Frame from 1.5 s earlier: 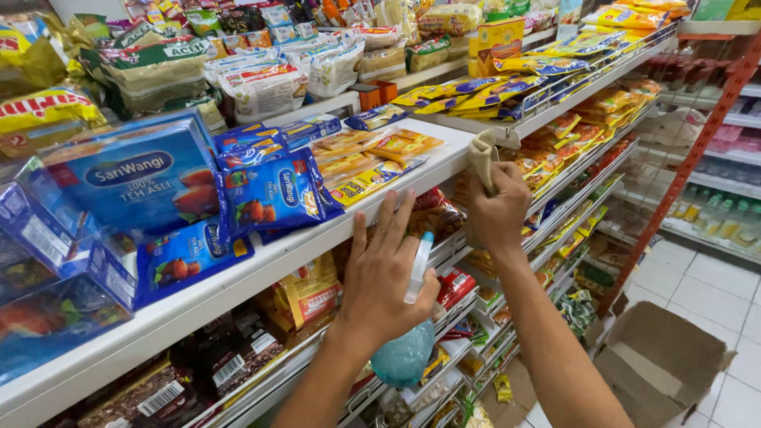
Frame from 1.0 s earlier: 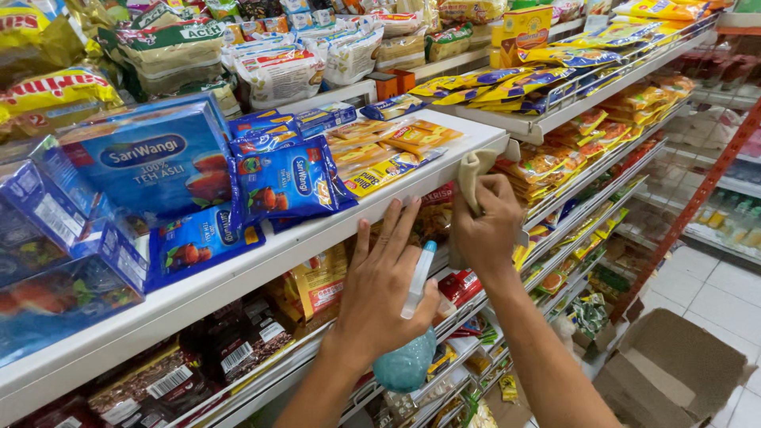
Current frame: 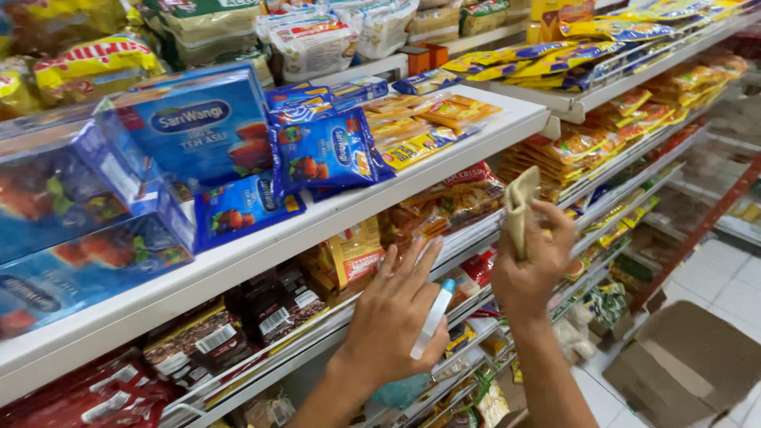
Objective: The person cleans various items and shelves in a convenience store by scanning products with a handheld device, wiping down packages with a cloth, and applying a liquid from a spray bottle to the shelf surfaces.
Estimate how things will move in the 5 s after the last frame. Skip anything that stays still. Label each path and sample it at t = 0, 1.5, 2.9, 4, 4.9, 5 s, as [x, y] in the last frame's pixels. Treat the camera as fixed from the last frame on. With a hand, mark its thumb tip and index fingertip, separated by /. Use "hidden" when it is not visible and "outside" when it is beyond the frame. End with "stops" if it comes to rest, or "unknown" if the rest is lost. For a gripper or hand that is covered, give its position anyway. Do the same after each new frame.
teal spray bottle with white trigger head: [415, 363] [460, 354] [423, 398] [420, 401] [469, 384] [473, 377]
folded beige cleaning cloth: [518, 210] [511, 248] [485, 261] [458, 279] [493, 262] [490, 270]
left hand: [440, 320]/[431, 294] [476, 323]/[470, 301] [435, 364]/[423, 333] [434, 363]/[421, 343] [484, 349]/[464, 314] [489, 345]/[469, 304]
right hand: [507, 225]/[520, 199] [481, 262]/[492, 240] [466, 270]/[467, 250] [453, 296]/[447, 273] [480, 284]/[479, 261] [480, 289]/[470, 270]

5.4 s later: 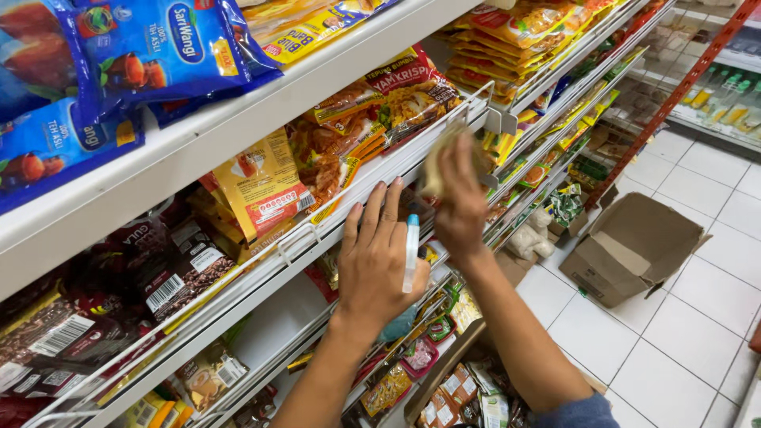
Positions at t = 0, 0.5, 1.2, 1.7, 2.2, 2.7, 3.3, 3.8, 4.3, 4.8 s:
teal spray bottle with white trigger head: [403, 294] [371, 323] [308, 411] outside outside outside outside outside outside outside
folded beige cleaning cloth: [449, 163] [423, 176] [341, 250] [305, 280] [223, 348] [213, 340] [157, 400] outside outside outside
left hand: [417, 256]/[404, 219] [390, 292]/[377, 264] [328, 369]/[310, 345] [279, 419]/[259, 396] outside outside outside outside outside outside
right hand: [441, 181]/[440, 152] [426, 206]/[405, 176] [353, 275]/[316, 263] [312, 307]/[279, 288] [240, 371]/[200, 362] [211, 367]/[174, 346] [163, 415]/[119, 406] outside outside outside

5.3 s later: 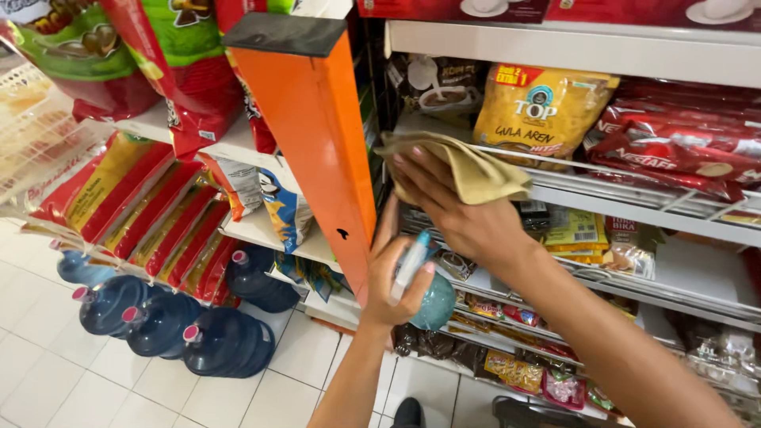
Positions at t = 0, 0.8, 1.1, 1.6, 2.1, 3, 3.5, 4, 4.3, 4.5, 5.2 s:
teal spray bottle with white trigger head: [421, 289] [427, 293] [475, 292] [476, 280] [592, 312] [685, 343] [506, 306] [481, 286] [620, 322] [711, 350] outside
folded beige cleaning cloth: [458, 169] [483, 189] [630, 226] [538, 194] [679, 227] outside [574, 211] [519, 196] [714, 250] outside outside
left hand: [427, 264]/[422, 250] [443, 268]/[441, 250] [496, 271]/[496, 251] [491, 257]/[491, 233] [615, 293]/[621, 266] [708, 321]/[712, 299] [514, 277]/[506, 259] [489, 261]/[480, 251] [649, 305]/[649, 283] [757, 339]/outside outside
right hand: [440, 206]/[401, 175] [457, 228]/[426, 195] [599, 245]/[568, 210] [524, 214]/[489, 182] [659, 253]/[628, 212] outside/[755, 249] [551, 238]/[520, 195] [492, 237]/[467, 195] [666, 282]/[646, 234] outside outside

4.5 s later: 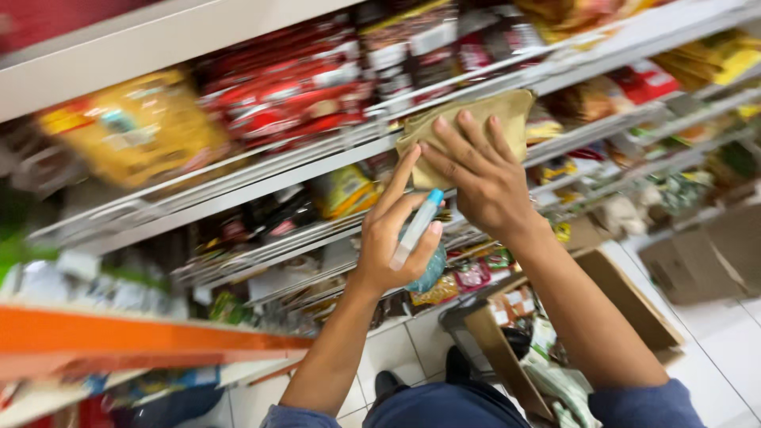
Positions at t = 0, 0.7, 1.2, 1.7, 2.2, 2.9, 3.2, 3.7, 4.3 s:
teal spray bottle with white trigger head: [417, 251] [576, 218] [607, 197] [601, 197] [545, 217] [499, 239] [483, 255] [394, 286] [256, 365]
folded beige cleaning cloth: [468, 138] [660, 164] [669, 124] [652, 126] [579, 150] [570, 176] [523, 170] [461, 195] [297, 265]
left hand: [434, 222]/[433, 202] [610, 200]/[607, 180] [628, 178]/[627, 153] [621, 179]/[616, 161] [553, 199]/[547, 184] [511, 219]/[507, 203] [488, 239]/[481, 224] [396, 268]/[386, 252] [247, 346]/[245, 331]
right hand: [462, 170]/[424, 144] [652, 183]/[666, 157] [639, 154]/[678, 115] [627, 155]/[663, 117] [574, 174]/[590, 138] [574, 193]/[585, 159] [515, 199]/[531, 160] [452, 217]/[455, 186] [297, 283]/[265, 278]

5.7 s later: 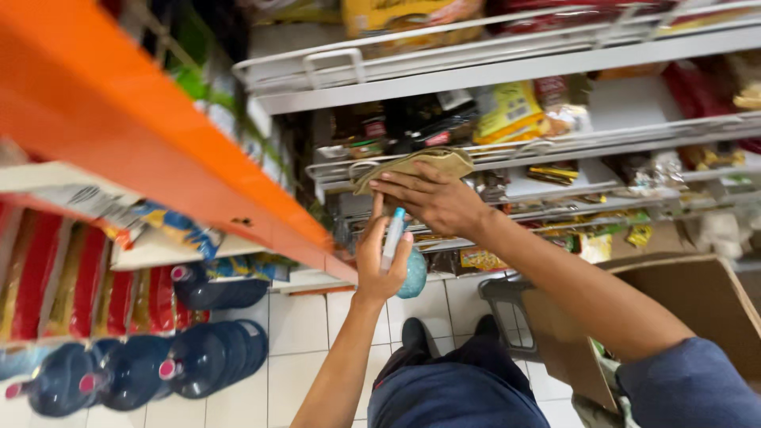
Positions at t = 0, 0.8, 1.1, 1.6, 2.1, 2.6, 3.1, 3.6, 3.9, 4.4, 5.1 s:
teal spray bottle with white trigger head: [403, 262] [673, 238] [755, 223] outside [670, 221] [474, 256] [377, 286] [394, 309] [382, 311] [414, 289] [452, 266]
folded beige cleaning cloth: [419, 170] [745, 168] outside outside [730, 154] [517, 173] [391, 199] [451, 242] [368, 228] [454, 226] [514, 221]
left hand: [406, 236]/[404, 223] [710, 227]/[708, 206] outside outside [693, 211]/[684, 191] [485, 242]/[481, 216] [382, 265]/[374, 251] [396, 285]/[390, 263] [379, 286]/[372, 263] [416, 263]/[410, 245] [466, 249]/[458, 236]
right hand: [411, 215]/[386, 196] [721, 198]/[716, 162] outside outside [700, 185]/[735, 141] [497, 201]/[483, 178] [391, 235]/[357, 211] [445, 254]/[450, 246] [369, 244]/[363, 228] [452, 219]/[463, 217] [513, 219]/[529, 212]

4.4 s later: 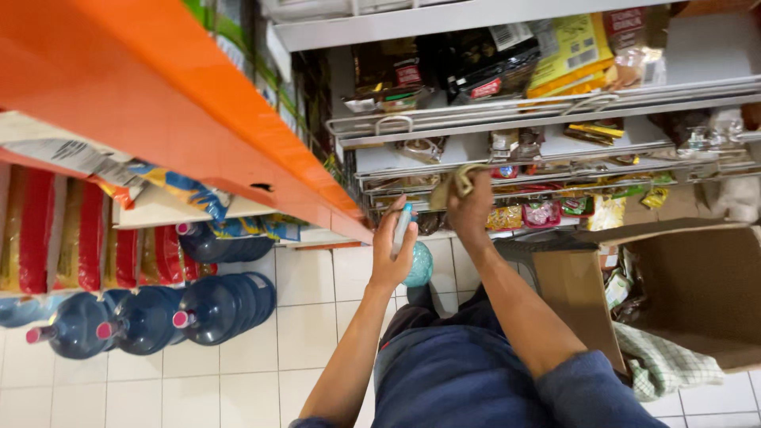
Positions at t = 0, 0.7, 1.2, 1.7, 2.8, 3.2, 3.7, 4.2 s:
teal spray bottle with white trigger head: [411, 251] [441, 229] [495, 221] [559, 221] [702, 208] [704, 198] [653, 200] [674, 166]
folded beige cleaning cloth: [455, 185] [519, 179] [566, 173] [633, 178] outside outside outside outside
left hand: [414, 224]/[408, 205] [468, 209]/[459, 196] [539, 211]/[536, 190] [628, 214]/[624, 193] outside outside [752, 196]/[732, 166] outside
right hand: [453, 177]/[465, 176] [518, 177]/[536, 170] [589, 160]/[609, 161] [647, 175]/[664, 173] outside outside outside outside

